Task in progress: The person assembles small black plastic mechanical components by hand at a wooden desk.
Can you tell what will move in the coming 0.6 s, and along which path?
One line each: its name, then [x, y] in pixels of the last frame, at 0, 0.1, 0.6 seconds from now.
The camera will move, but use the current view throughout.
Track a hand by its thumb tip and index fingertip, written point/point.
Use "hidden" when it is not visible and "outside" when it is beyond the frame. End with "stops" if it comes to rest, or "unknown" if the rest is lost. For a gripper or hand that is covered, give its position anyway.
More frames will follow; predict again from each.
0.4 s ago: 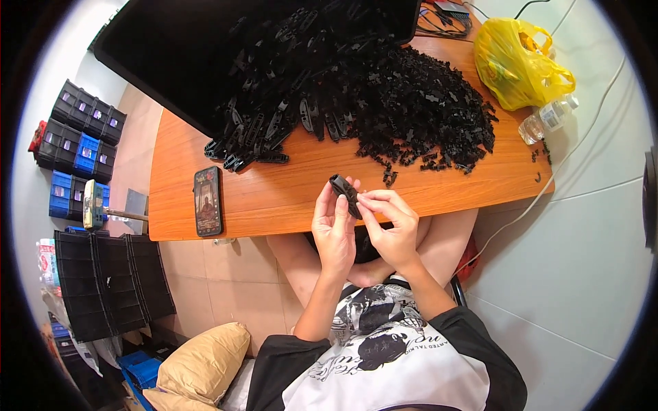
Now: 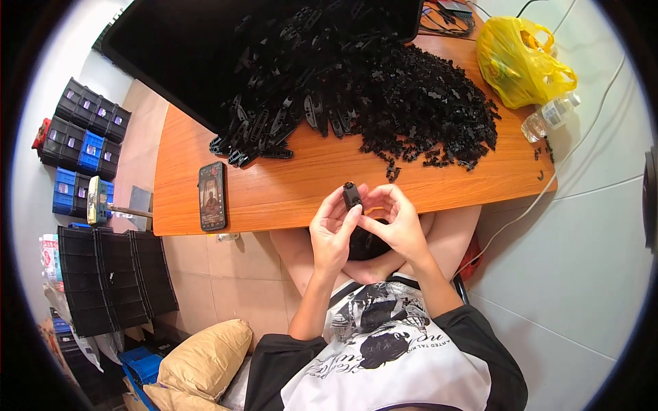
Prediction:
small black plastic component: [352, 196] [356, 203] [359, 214]
left hand: [357, 211]/[349, 185] [360, 217]/[351, 189] [363, 227]/[360, 204]
right hand: [358, 218]/[365, 196] [360, 222]/[362, 199] [362, 233]/[360, 218]

